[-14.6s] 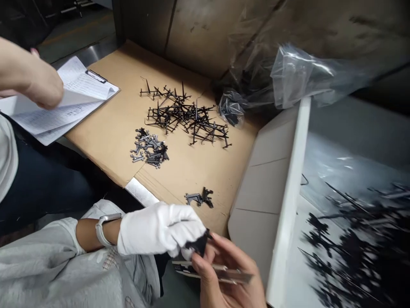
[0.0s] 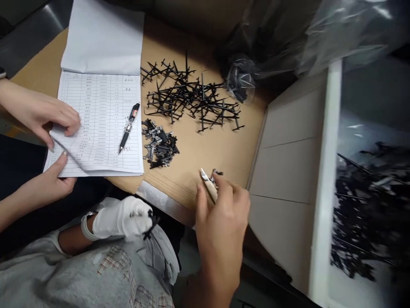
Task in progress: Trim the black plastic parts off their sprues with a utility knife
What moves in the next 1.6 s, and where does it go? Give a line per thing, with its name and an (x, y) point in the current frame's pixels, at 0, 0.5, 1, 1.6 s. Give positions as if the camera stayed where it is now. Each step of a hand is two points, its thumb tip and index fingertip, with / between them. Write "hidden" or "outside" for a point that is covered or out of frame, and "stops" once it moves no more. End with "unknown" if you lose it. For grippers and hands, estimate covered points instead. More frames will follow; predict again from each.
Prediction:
small black plastic part: (152, 225) (180, 208) (178, 229) (176, 265)
cream utility knife: (211, 189) (232, 200) (215, 191) (218, 208)
black ballpoint pen: (129, 128) (129, 128) (129, 128) (130, 154)
left hand: (146, 192)/(134, 204) (184, 201)/(159, 218) unknown
right hand: (201, 183)/(202, 173) (228, 197)/(215, 191) (212, 191)/(204, 186) (148, 156)/(134, 150)

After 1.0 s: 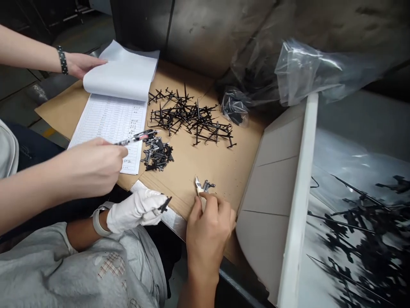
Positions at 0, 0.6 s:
small black plastic part: (158, 215) (148, 239)
cream utility knife: (202, 197) (202, 211)
black ballpoint pen: (135, 139) (132, 153)
right hand: (200, 197)/(195, 194) (146, 159)/(136, 154)

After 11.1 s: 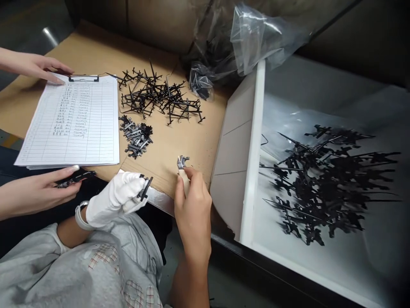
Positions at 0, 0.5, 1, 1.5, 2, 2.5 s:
small black plastic part: hidden hidden (163, 207) (167, 210) (167, 210) (164, 196)
cream utility knife: (184, 179) (171, 212) (175, 216) (178, 219) (180, 219) (192, 227)
right hand: (180, 179)/(175, 173) (160, 213)/(164, 189) (157, 220)/(176, 188) (161, 222)/(181, 194) (166, 220)/(175, 195) (176, 215)/(170, 199)

